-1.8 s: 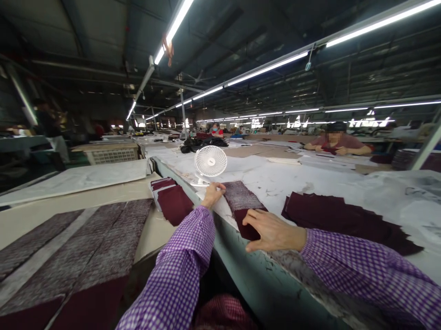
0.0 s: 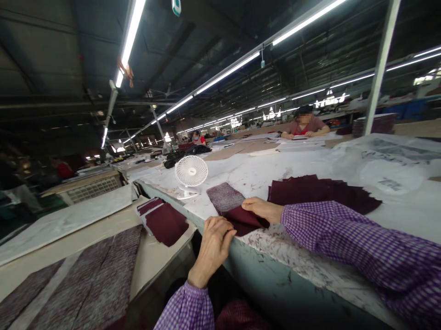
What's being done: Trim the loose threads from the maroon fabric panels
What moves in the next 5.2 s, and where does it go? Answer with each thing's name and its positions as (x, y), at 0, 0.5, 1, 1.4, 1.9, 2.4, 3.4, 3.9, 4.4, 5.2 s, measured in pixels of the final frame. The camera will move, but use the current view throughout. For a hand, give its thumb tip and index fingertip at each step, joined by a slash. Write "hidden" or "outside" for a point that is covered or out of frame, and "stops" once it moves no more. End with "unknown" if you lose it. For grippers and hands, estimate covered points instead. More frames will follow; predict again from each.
maroon fabric panel: (245, 219) (271, 169) (250, 242) (262, 246) (268, 240) stops
left hand: (234, 229)/(236, 231) (235, 222)/(238, 218) (240, 227)/(237, 214) (238, 218)/(235, 210) (258, 216)/(264, 217) (262, 215)/(266, 222) (252, 219)/(259, 219) (245, 221)/(251, 225) (235, 226)/(243, 229) (230, 226)/(236, 228)
right hand: (239, 207)/(244, 212) (273, 159)/(275, 162) (245, 213)/(239, 207) (260, 223)/(247, 210) (268, 212)/(262, 210) (269, 209)/(265, 212) (267, 211)/(264, 214) (268, 215)/(262, 219) (263, 218)/(247, 223) (259, 219)/(239, 225)

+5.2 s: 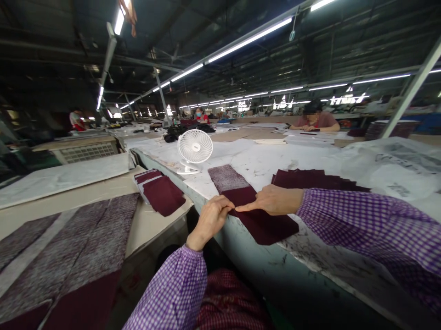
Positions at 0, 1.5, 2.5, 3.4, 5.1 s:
maroon fabric panel: hidden (240, 202) (279, 154) (248, 217) (252, 217)
left hand: (232, 206)/(238, 208) (233, 204)/(235, 205) (240, 201)/(243, 199) (238, 190)/(237, 187) (245, 197)/(251, 198)
right hand: (262, 203)/(240, 207) (241, 209)/(238, 200) (284, 148)/(284, 152) (259, 201)/(247, 185) (261, 196)/(252, 197)

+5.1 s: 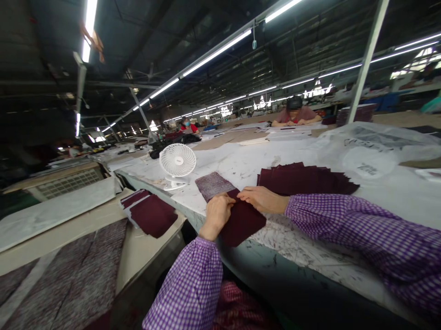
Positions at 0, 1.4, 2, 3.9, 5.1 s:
maroon fabric panel: (241, 222) (239, 223) (259, 197) hidden hidden
maroon fabric panel: hidden hidden hidden (217, 196) (248, 148)
left hand: (232, 203)/(238, 203) (208, 210)/(214, 211) (213, 210)/(216, 212) (199, 191)/(200, 194) (222, 210)/(222, 202)
right hand: (245, 199)/(238, 202) (233, 207)/(214, 213) (255, 185)/(262, 186) (226, 199)/(221, 184) (254, 130)/(252, 134)

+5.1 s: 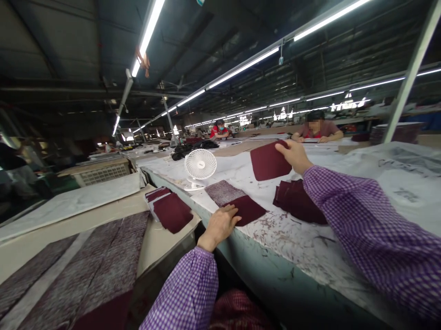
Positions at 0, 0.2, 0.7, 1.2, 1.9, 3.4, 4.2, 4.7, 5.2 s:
maroon fabric panel: (270, 160) (262, 178) (264, 260) (267, 249) (272, 247) (271, 247) (269, 247) (269, 247) (278, 239)
left hand: (240, 217)/(240, 208) (235, 207)/(237, 204) (252, 232)/(246, 220) (260, 213)/(263, 210) (266, 217)/(269, 222) (247, 225)/(251, 224) (236, 231)/(239, 232) (239, 230)/(236, 234) (249, 226)/(242, 228)
right hand: (278, 144)/(276, 147) (261, 175)/(260, 178) (265, 222)/(251, 203) (271, 220)/(257, 205) (276, 211)/(271, 213) (269, 220)/(251, 224) (265, 221)/(241, 226) (261, 222)/(240, 220) (262, 214)/(260, 215)

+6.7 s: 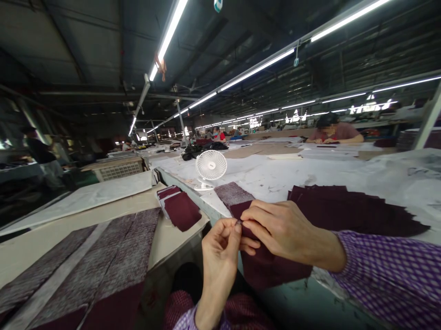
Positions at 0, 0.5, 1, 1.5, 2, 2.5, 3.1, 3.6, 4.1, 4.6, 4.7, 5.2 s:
maroon fabric panel: (271, 261) (266, 254) (271, 291) (271, 261) (260, 266) (273, 281) (278, 277) (272, 274) (282, 316) (258, 264) (261, 269) (270, 301)
left hand: (245, 223)/(243, 227) (246, 229)/(247, 234) (247, 249)/(247, 255) (248, 233)/(248, 241) (249, 238)/(251, 242) (245, 251)/(250, 262) (245, 238)/(243, 249) (248, 244)/(251, 254) (254, 268)/(253, 281) (242, 243)/(247, 251) (245, 246)/(251, 253) (243, 258)/(246, 268)
right hand: (248, 222)/(246, 225) (251, 222)/(250, 228) (266, 196)/(265, 200) (257, 232)/(258, 239) (252, 236)/(253, 241) (251, 245)/(257, 250) (250, 234)/(247, 237) (252, 236)/(254, 244) (253, 219)/(253, 225) (251, 246)/(252, 251) (251, 246)/(252, 250) (248, 250)/(253, 255)

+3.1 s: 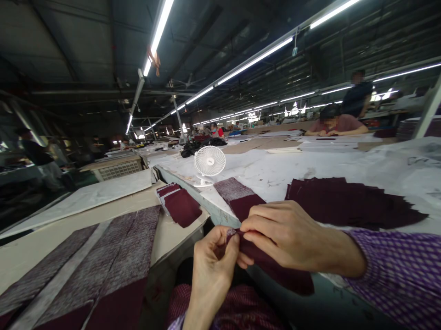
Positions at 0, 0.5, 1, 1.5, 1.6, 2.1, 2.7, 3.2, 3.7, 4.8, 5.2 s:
maroon fabric panel: (277, 270) (271, 267) (281, 307) (257, 257) (260, 262) (269, 293) (273, 274) (275, 278) (267, 281) (297, 231) (301, 241)
left hand: (243, 232)/(242, 243) (247, 238)/(250, 248) (253, 261)/(252, 274) (241, 238)/(246, 245) (244, 240)/(250, 246) (242, 252)/(245, 262) (240, 239)/(240, 243) (242, 243)/(245, 249) (237, 237)/(236, 242) (253, 227)/(252, 232) (265, 224)/(264, 225)
right hand: (248, 228)/(246, 231) (251, 230)/(252, 238) (252, 213)/(251, 219) (249, 240)/(251, 245) (250, 240)/(250, 244) (247, 244)/(252, 248) (247, 228)/(245, 228) (246, 232)/(251, 235) (242, 232)/(243, 233) (288, 212)/(279, 207) (277, 217)/(272, 217)

